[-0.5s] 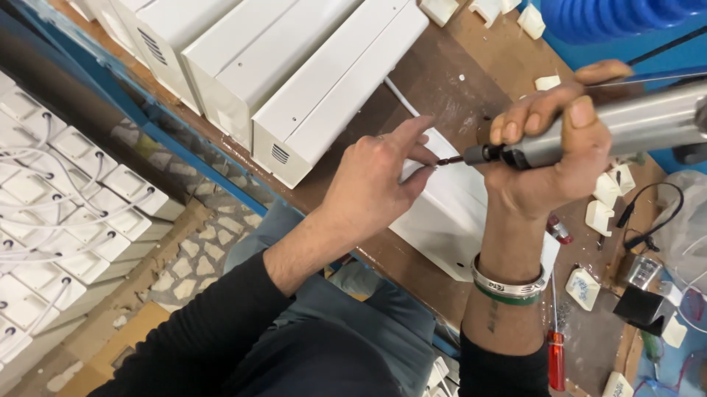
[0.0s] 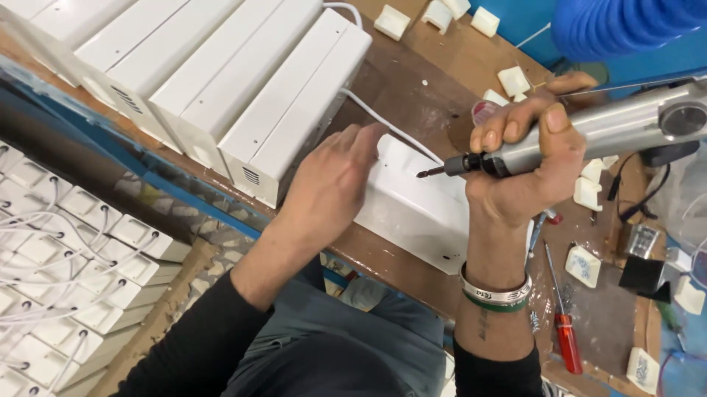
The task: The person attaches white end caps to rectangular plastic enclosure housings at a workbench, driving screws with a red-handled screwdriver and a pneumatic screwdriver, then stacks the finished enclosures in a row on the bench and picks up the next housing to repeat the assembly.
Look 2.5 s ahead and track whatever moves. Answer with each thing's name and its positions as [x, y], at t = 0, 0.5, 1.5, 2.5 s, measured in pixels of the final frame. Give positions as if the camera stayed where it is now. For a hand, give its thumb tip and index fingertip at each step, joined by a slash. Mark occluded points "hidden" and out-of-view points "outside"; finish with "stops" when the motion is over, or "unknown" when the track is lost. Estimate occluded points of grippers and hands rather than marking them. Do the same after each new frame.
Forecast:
silver pneumatic screwdriver: [591, 135] [590, 130] [597, 138] [580, 117]
small metal screw: [386, 167] [384, 151] [390, 166] [403, 166]
left hand: [369, 159]/[382, 134] [374, 146]/[373, 141] [385, 175]/[391, 160] [401, 176]/[402, 120]
right hand: [557, 114]/[565, 78] [543, 115]/[555, 79] [582, 113]/[573, 93] [528, 109]/[537, 74]

